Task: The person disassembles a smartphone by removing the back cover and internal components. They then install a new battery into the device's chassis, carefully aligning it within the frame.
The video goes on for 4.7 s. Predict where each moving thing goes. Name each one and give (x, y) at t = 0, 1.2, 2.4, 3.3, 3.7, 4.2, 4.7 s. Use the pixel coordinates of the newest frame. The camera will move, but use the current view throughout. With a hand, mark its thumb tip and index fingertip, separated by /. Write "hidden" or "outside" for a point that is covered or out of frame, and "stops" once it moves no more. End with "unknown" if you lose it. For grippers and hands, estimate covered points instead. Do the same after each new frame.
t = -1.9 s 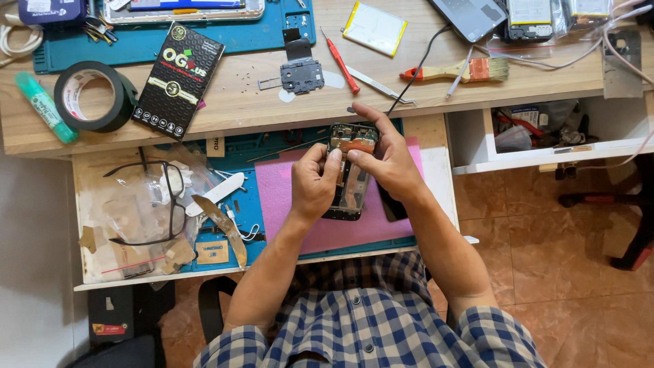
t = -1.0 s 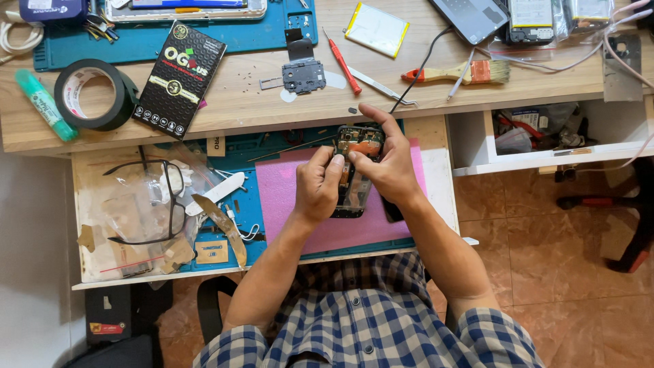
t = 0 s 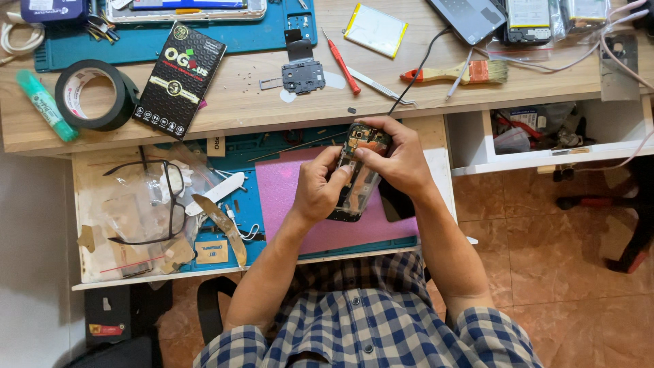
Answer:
opened smartphone chassis: (358, 171) (351, 167) (361, 156) (353, 160) (331, 158) (326, 160) (321, 153)
left hand: (349, 172)/(357, 167) (344, 162)/(343, 160) (340, 165)/(350, 147) (328, 152)/(344, 146) (337, 154)/(329, 136) (331, 154)/(327, 139) (320, 146)/(315, 133)
right hand: (355, 160)/(359, 130) (361, 154)/(352, 124) (368, 136)/(363, 107) (360, 142)/(356, 110) (369, 140)/(353, 118) (355, 157)/(343, 140) (348, 159)/(338, 140)

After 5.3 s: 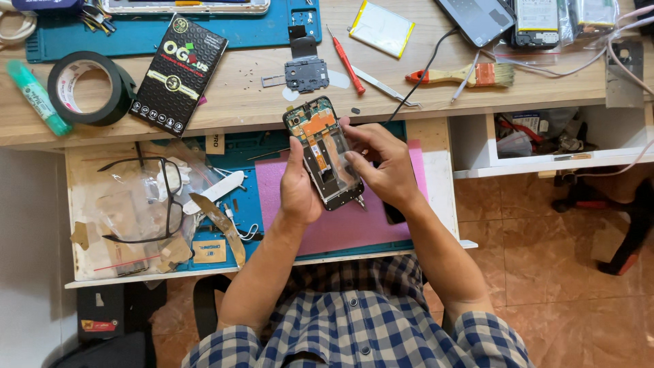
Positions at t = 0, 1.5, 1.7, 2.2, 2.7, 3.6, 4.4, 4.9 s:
opened smartphone chassis: (323, 152) (332, 157) (331, 157) (339, 160) (341, 162) (336, 163) (342, 158) (335, 163)
left hand: (293, 143)/(341, 126) (316, 156)/(338, 131) (317, 154)/(343, 128) (329, 160)/(348, 136) (330, 162)/(351, 137) (325, 162)/(347, 136) (342, 174)/(345, 131) (325, 160)/(346, 136)
right hand: (349, 157)/(347, 130) (348, 153)/(341, 145) (346, 157)/(337, 148) (358, 160)/(348, 154) (352, 155)/(351, 156) (351, 159)/(349, 165) (353, 166)/(357, 165) (350, 164)/(348, 154)

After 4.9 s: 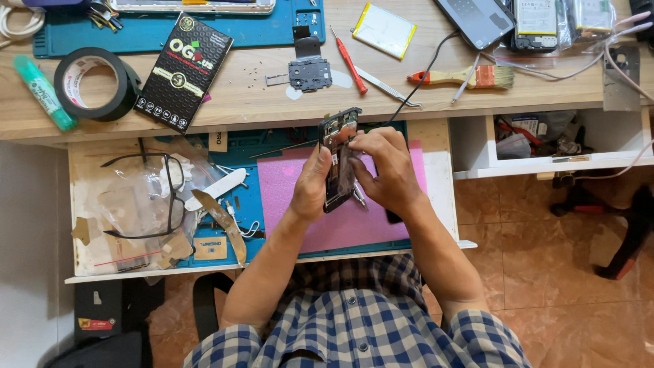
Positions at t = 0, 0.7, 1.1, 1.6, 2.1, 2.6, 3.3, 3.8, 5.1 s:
opened smartphone chassis: (338, 159) (336, 158) (340, 161) (343, 159) (342, 160) (338, 156) (335, 157) (330, 155) (327, 151)
left hand: (328, 157)/(349, 133) (315, 147)/(356, 140) (323, 154)/(354, 136) (341, 161)/(354, 133) (342, 161)/(360, 138) (330, 156)/(348, 129) (321, 154)/(350, 133) (315, 153)/(343, 130) (305, 142)/(343, 127)
right hand: (353, 161)/(351, 150) (353, 160)/(346, 143) (356, 157)/(351, 131) (356, 162)/(348, 143) (352, 165)/(342, 153) (372, 159)/(376, 139) (348, 179)/(354, 181) (342, 186)/(350, 173) (346, 179)/(335, 181)

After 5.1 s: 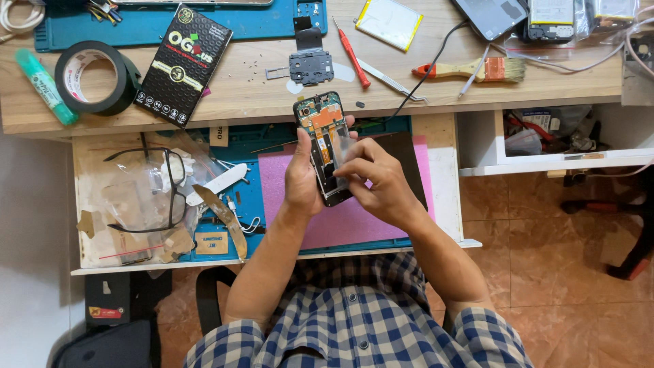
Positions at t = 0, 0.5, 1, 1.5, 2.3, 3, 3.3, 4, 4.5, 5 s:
opened smartphone chassis: (327, 148) (327, 145) (330, 141) (322, 139) (323, 140) (331, 146) (332, 148) (335, 150) (344, 163) (343, 175)
left hand: (304, 139)/(344, 123) (302, 136)/(340, 118) (335, 149)/(334, 126) (323, 139)/(321, 123) (319, 139)/(317, 122) (326, 142)/(326, 125) (326, 143)/(327, 127) (318, 141)/(327, 127) (307, 134)/(348, 127) (299, 134)/(349, 161)
right hand: (346, 177)/(334, 179) (348, 175)/(332, 172) (348, 173)/(335, 169) (347, 168)/(338, 158) (348, 170)/(331, 161) (344, 170)/(325, 162) (344, 168)/(329, 164) (345, 165)/(328, 154) (342, 168)/(332, 161) (345, 174)/(332, 164)

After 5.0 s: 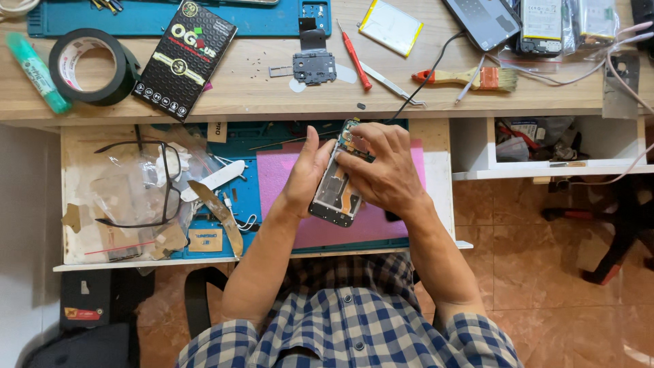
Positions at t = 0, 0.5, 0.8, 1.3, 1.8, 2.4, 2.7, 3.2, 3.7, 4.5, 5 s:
opened smartphone chassis: (346, 173) (343, 172) (340, 170) (341, 167) (343, 167) (347, 173) (349, 172) (349, 167) (332, 150) (313, 138) (298, 132)
left hand: (307, 129)/(354, 158) (308, 126)/(348, 154) (307, 120)/(348, 147) (301, 118)/(355, 138) (305, 118)/(354, 139) (317, 130)/(348, 156) (316, 127)/(358, 152) (310, 131)/(357, 147) (335, 164)/(332, 128) (316, 156)/(305, 109) (304, 160)/(282, 103)
right hand: (348, 172)/(334, 162) (339, 178)/(335, 169) (337, 195)/(338, 166) (326, 244)/(323, 196) (331, 240)/(328, 193) (335, 208)/(340, 166) (333, 225)/(338, 177) (408, 158)/(406, 112) (398, 128)/(407, 108) (343, 187)/(339, 150) (387, 155)/(330, 136)

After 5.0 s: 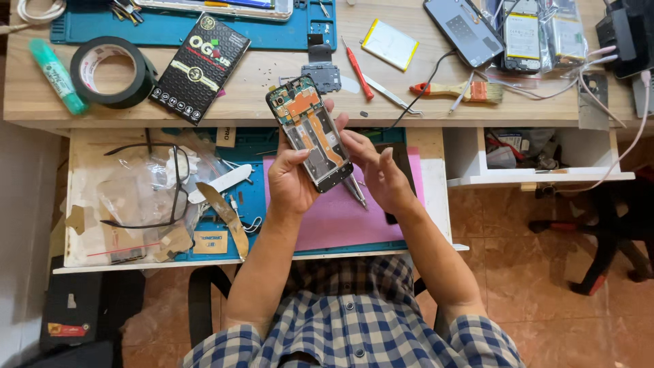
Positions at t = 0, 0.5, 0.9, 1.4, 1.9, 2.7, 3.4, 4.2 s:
opened smartphone chassis: (310, 134) (304, 135) (300, 135) (302, 134) (317, 138) (313, 136) (302, 132) (320, 143)
white battery with yellow edges: (389, 44) (389, 44) (388, 42) (379, 68) (330, 146) (319, 146) (311, 143) (324, 156)
left hand: (315, 160)/(296, 107) (304, 160)/(289, 106) (300, 158)/(291, 107) (302, 156)/(293, 107) (318, 163)/(300, 117) (314, 160)/(300, 109) (306, 160)/(288, 106) (329, 149)/(319, 133)
right hand: (393, 154)/(338, 139) (421, 83)/(412, 65) (382, 62)/(395, 24) (396, 77)/(382, 73) (336, 149)/(338, 128) (336, 147)/(336, 131) (330, 161)/(327, 142) (341, 163)/(343, 155)

